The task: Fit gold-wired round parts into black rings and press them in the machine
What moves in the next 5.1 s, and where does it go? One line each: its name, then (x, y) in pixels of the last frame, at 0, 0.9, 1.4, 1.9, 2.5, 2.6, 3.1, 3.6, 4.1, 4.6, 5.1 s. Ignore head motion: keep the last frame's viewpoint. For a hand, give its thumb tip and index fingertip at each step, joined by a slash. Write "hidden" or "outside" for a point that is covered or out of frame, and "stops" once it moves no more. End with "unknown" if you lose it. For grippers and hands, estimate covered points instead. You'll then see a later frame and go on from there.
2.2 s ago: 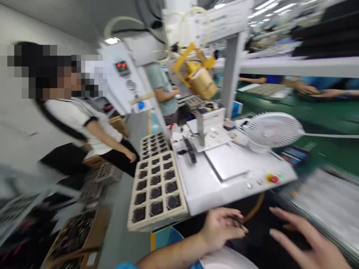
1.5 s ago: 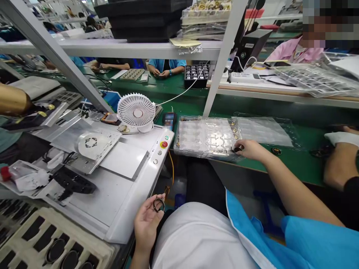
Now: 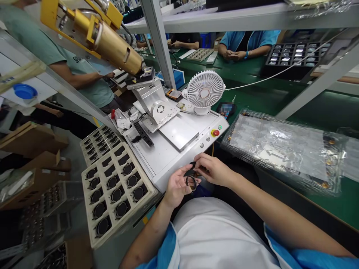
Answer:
black ring case: (191, 183) (202, 190) (204, 191) (198, 187) (192, 181) (192, 180) (193, 181) (193, 181) (186, 172) (186, 177) (188, 175)
round part with gold wire: (192, 166) (191, 160) (201, 162) (202, 165) (193, 180) (193, 180) (194, 181) (193, 181) (186, 172) (186, 177) (188, 175)
left hand: (191, 190)/(191, 166) (209, 202)/(196, 170) (211, 205)/(202, 174) (203, 197)/(193, 172) (197, 193)/(187, 173) (196, 193)/(186, 173) (197, 193)/(187, 175) (197, 192)/(186, 175) (189, 180)/(181, 167) (193, 184)/(178, 164) (194, 182)/(180, 162)
right hand: (196, 169)/(197, 172) (192, 168)/(190, 162) (197, 165)/(200, 165) (199, 165)/(203, 168) (193, 183)/(199, 175) (193, 184)/(199, 175) (192, 183)/(199, 175) (188, 183)/(198, 181) (182, 175)/(190, 171) (191, 139)/(201, 143) (185, 178)/(195, 178)

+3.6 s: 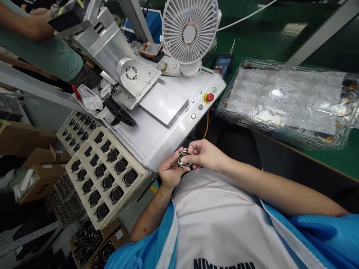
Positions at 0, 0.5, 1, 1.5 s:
black ring case: (183, 159) (175, 150) (175, 156) (177, 154)
round part with gold wire: (183, 159) (175, 150) (175, 156) (177, 154)
left hand: (190, 169)/(176, 154) (180, 158)/(169, 146) (184, 162)/(164, 143) (185, 159)/(166, 141)
right hand: (176, 163)/(190, 158) (169, 156)/(180, 148) (175, 110)/(189, 113) (173, 158)/(186, 155)

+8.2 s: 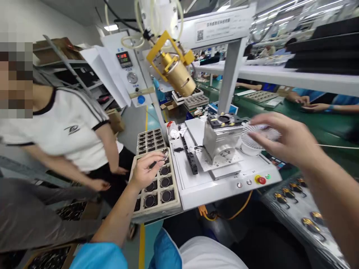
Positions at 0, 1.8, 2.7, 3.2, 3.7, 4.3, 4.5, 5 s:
black ring case: (224, 120) hidden (221, 219) (223, 220) (229, 228) (211, 211) (224, 221) (232, 228)
round part with gold wire: hidden hidden hidden (312, 181) (235, 220) (215, 189) (223, 188) (238, 197)
black ring case: (164, 155) (209, 108) (209, 108) (209, 108) (209, 108) (209, 108) (209, 108) hidden
left hand: (162, 162)/(165, 162) (233, 244)/(229, 221) (226, 229)/(223, 213) (230, 235)/(224, 213) (230, 233)/(236, 214) (213, 221)/(213, 192) (224, 232)/(219, 194) (232, 242)/(233, 205)
right hand: (244, 131)/(240, 125) (258, 194)/(265, 180) (306, 169)/(313, 175) (305, 181)/(306, 183) (241, 215)/(241, 221) (238, 168)/(245, 171) (226, 191)/(225, 189) (234, 195)/(234, 198)

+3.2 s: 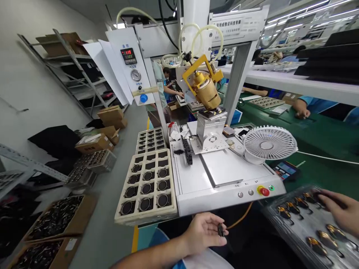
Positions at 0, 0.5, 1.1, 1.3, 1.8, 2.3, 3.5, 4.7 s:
black ring case: (221, 230) (228, 240) (210, 221) (222, 233) (230, 241) (225, 221) (225, 221) (212, 202)
round part with gold wire: (318, 196) (235, 233) (215, 197) (223, 197) (239, 208) (242, 216) (224, 221) (211, 202)
left hand: (228, 249)/(223, 223) (229, 247)/(236, 226) (211, 233)/(212, 200) (222, 244)/(218, 202) (230, 256)/(233, 216) (226, 235)/(225, 210) (223, 235)/(217, 207) (214, 213)/(211, 193)
right hand: (311, 195)/(310, 197) (241, 227)/(241, 234) (240, 176)/(247, 180) (226, 201)/(225, 198) (235, 206)/(235, 209) (239, 214)/(240, 219) (223, 222)/(231, 217) (237, 172)/(246, 180)

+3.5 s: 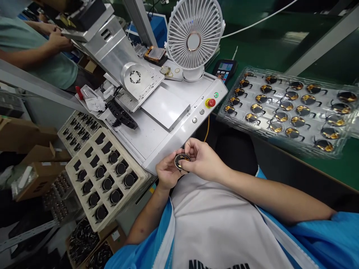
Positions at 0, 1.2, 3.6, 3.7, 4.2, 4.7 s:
black ring case: (182, 161) (167, 154) hidden hidden hidden hidden
round part with gold wire: (183, 161) (167, 154) hidden hidden hidden hidden
black ring case: (78, 19) (78, 19) (78, 19) (78, 19) (129, 4) hidden
black ring case: hidden hidden (111, 160) (110, 154) (110, 32) (116, 41)
left hand: (187, 171)/(173, 154) (173, 161)/(163, 146) (110, 162)/(114, 166) (103, 164)/(108, 167) (77, 25)/(93, 41) (132, 74)/(105, 24)
right hand: (181, 164)/(187, 154) (179, 105)/(191, 107) (174, 28)/(173, 23) (140, 26)/(132, 21) outside (208, 117)/(213, 99)

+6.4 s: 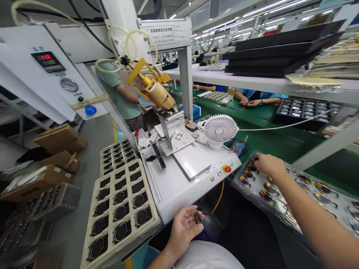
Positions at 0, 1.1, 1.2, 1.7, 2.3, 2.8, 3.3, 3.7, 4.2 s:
black ring case: (197, 217) (192, 215) (191, 215) (205, 226) (207, 228) (195, 209) (196, 214) (197, 214) (201, 217)
round part with gold wire: (255, 159) (194, 194) (194, 194) (198, 187) (208, 196) (204, 210) (197, 213) (198, 214) (201, 216)
left hand: (203, 227)/(197, 209) (191, 219)/(194, 196) (189, 220)/(193, 196) (210, 238)/(199, 196) (211, 242)/(211, 209) (197, 220)/(192, 198) (199, 227)/(190, 204) (199, 229)/(189, 204) (205, 232)/(196, 208)
right hand: (258, 161)/(256, 162) (210, 162)/(214, 167) (209, 159)/(213, 162) (198, 195)/(196, 190) (204, 199)/(206, 199) (200, 209)/(206, 212) (197, 215)/(203, 207) (196, 215)/(203, 206) (197, 216)/(208, 218)

